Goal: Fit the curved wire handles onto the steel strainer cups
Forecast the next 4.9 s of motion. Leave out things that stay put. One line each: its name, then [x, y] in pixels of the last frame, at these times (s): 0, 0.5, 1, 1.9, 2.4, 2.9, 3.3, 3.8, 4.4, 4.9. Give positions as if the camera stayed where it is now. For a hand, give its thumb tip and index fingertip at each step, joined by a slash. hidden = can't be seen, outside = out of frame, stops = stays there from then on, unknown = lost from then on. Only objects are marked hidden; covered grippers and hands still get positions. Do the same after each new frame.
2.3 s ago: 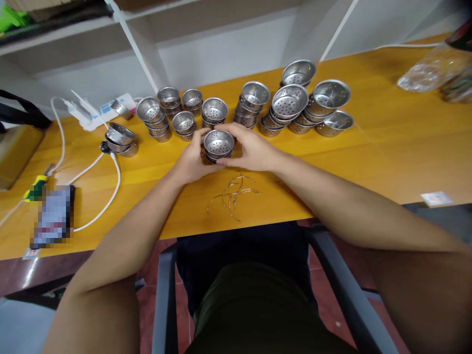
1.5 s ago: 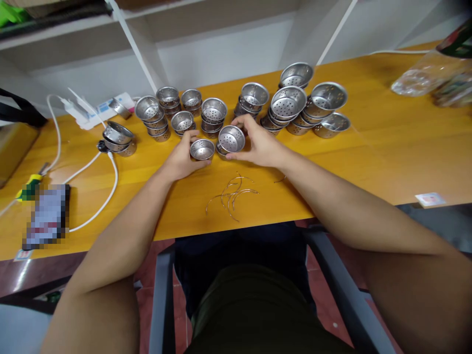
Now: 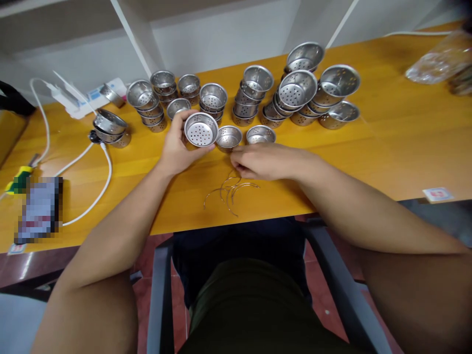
steel strainer cup: [201, 130] [196, 129] [217, 140] [218, 145] [212, 143] [212, 142] [208, 141] [175, 141] [161, 141] [161, 141]
steel strainer cup: [229, 139] [229, 139] [229, 139] [229, 139] [229, 139] [229, 139] [229, 139] [229, 139] [227, 139] [200, 134]
curved wire handle: [235, 171] [228, 144] [225, 126] [220, 139] [217, 143] [218, 138] [213, 137] hidden hidden hidden
left hand: [216, 153]/[196, 115] [208, 146]/[194, 112] [224, 166]/[215, 128] [236, 164]/[223, 129] [228, 164]/[218, 127] [228, 160]/[217, 123] [224, 161]/[214, 121] [187, 154]/[177, 133] [202, 146]/[189, 117] [213, 153]/[194, 113]
right hand: [241, 170]/[242, 172] [226, 150]/[229, 147] [223, 132]/[223, 132] [218, 137]/[220, 139] [215, 158]/[224, 148] [217, 151]/[219, 135] [226, 157]/[211, 147] [231, 144]/[221, 140] [233, 147]/[229, 150] [223, 182]/[223, 178]

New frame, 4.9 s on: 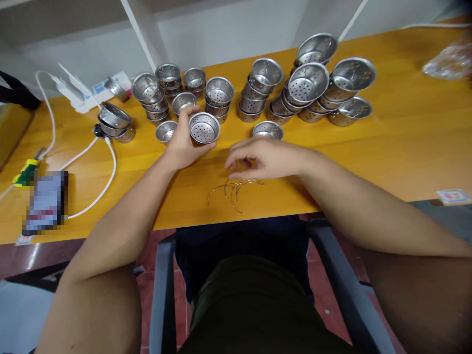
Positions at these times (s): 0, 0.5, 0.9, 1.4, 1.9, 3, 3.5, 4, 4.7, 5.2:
steel strainer cup: [204, 129] [209, 128] [207, 127] [208, 128] [204, 128] [222, 140] [226, 144] [226, 144] [217, 142] [217, 142]
curved wire handle: hidden hidden hidden [233, 179] [230, 171] [231, 141] [229, 144] [227, 144] [218, 147] [219, 149]
left hand: [216, 148]/[198, 107] [221, 149]/[202, 101] [218, 148]/[202, 105] [219, 149]/[201, 115] [217, 145]/[198, 115] [231, 167]/[221, 123] [235, 175]/[225, 129] [236, 174]/[225, 129] [229, 168]/[224, 130] [233, 163]/[221, 131]
right hand: [227, 178]/[226, 174] [235, 173]/[234, 179] [233, 177]/[230, 177] [237, 173]/[239, 182] [236, 174]/[235, 173] [226, 137]/[250, 144] [227, 140]/[251, 145] [225, 139]/[249, 145] [221, 150]/[226, 148] [221, 161]/[227, 155]

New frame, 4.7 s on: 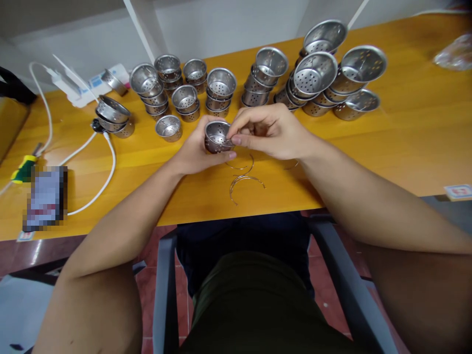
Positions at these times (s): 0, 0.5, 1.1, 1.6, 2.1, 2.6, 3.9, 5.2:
steel strainer cup: [218, 137] [219, 137] [214, 131] [219, 126] [205, 121] [209, 114] [207, 110] [207, 110]
steel strainer cup: [272, 125] [272, 125] [272, 125] [272, 125] [272, 125] [272, 125] [249, 121] [213, 122]
left hand: [231, 163]/[225, 125] [235, 159]/[223, 125] [232, 148]/[216, 115] [225, 147]/[214, 120] [205, 129]/[197, 107] [206, 134]/[205, 127] [228, 155]/[230, 129] [226, 144]/[207, 94]
right hand: [223, 144]/[228, 142] [223, 156]/[229, 150] [234, 140]/[219, 138] [232, 144]/[222, 145] [232, 141]/[230, 144] [238, 161]/[237, 159] [247, 141]/[245, 143] [249, 167]/[244, 168]

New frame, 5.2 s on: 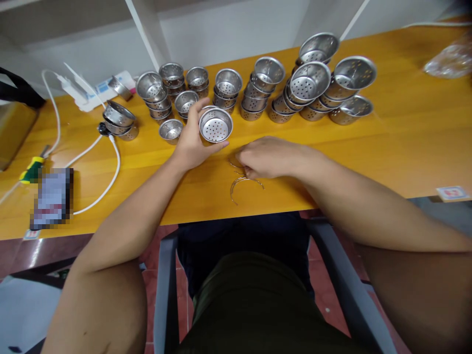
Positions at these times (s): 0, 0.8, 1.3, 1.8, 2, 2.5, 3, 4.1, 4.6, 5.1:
steel strainer cup: [215, 126] [216, 126] [224, 133] [226, 134] [225, 134] [219, 133] [219, 134] [210, 128] [155, 98] [161, 117]
curved wire handle: [236, 165] [242, 115] [235, 122] [227, 135] [225, 135] [222, 137] [222, 137] hidden hidden hidden
left hand: [227, 147]/[209, 100] [226, 148]/[213, 110] [233, 159]/[225, 121] [240, 161]/[229, 118] [237, 154]/[228, 122] [233, 158]/[225, 122] [232, 155]/[224, 120] [215, 142]/[205, 111] [172, 107]/[151, 80] [181, 123]/[157, 103]
right hand: [249, 169]/[245, 170] [239, 123]/[246, 121] [227, 119]/[231, 126] [224, 127]/[221, 118] [223, 124]/[224, 127] [221, 141]/[231, 139] [222, 141]/[224, 140] [240, 119]/[235, 113] [234, 127]/[235, 122] [231, 134]/[228, 128]

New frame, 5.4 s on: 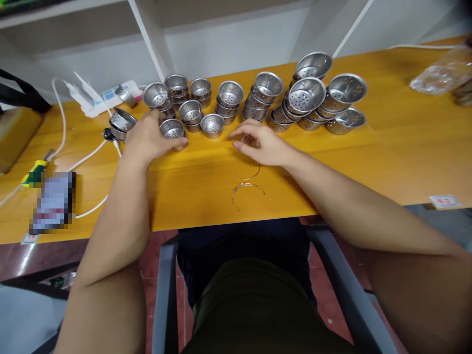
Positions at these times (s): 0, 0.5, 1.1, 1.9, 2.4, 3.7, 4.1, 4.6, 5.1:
steel strainer cup: [201, 88] [201, 88] [201, 88] [201, 88] [201, 88] [193, 44] [220, 141] [214, 128] [212, 137]
steel strainer cup: hidden hidden hidden hidden [203, 99] [204, 57] [234, 147] [234, 143] [246, 136]
left hand: [187, 142]/[167, 121] [215, 151]/[219, 134] [214, 152]/[217, 140] [214, 147]/[215, 129] [186, 114]/[179, 105] [194, 72]/[191, 62] [221, 156]/[212, 154] [219, 142]/[212, 138] [231, 153]/[212, 111]
right hand: [232, 146]/[227, 139] [227, 150]/[218, 135] [225, 148]/[216, 137] [227, 151]/[218, 132] [228, 153]/[222, 141] [231, 152]/[226, 147] [234, 153]/[221, 135] [236, 157]/[226, 135] [248, 159]/[250, 153]

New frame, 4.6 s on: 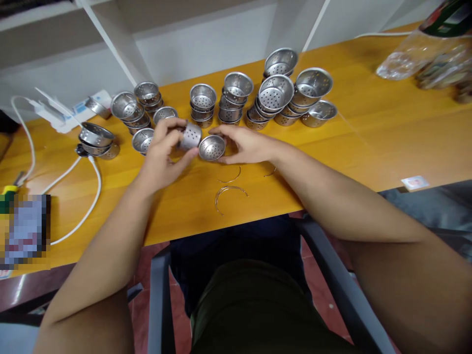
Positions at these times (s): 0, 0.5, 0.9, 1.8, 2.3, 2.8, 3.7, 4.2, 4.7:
steel strainer cup: [189, 136] [190, 144] [197, 147] [191, 145] [193, 152] [197, 155] [203, 150] [205, 151] [210, 149]
steel strainer cup: [212, 148] [219, 142] [219, 142] [219, 142] [219, 142] [219, 142] [219, 142] hidden hidden
curved wire handle: [218, 199] [218, 199] [222, 198] [216, 160] [219, 128] [222, 132] [213, 131] [213, 137] [208, 153]
left hand: [195, 149]/[188, 146] [211, 159]/[186, 118] [208, 163]/[193, 132] [208, 165]/[191, 130] [208, 177]/[203, 139] [211, 181]/[204, 143] [209, 179]/[202, 136] [213, 180]/[204, 137] [225, 182]/[211, 135]
right hand: [217, 161]/[205, 140] [226, 163]/[228, 157] [233, 186]/[232, 189] [224, 162]/[219, 164] [215, 130]/[221, 129] [213, 136]/[223, 133] [208, 134]/[218, 133] [206, 144]/[212, 142] [206, 143]/[206, 140]

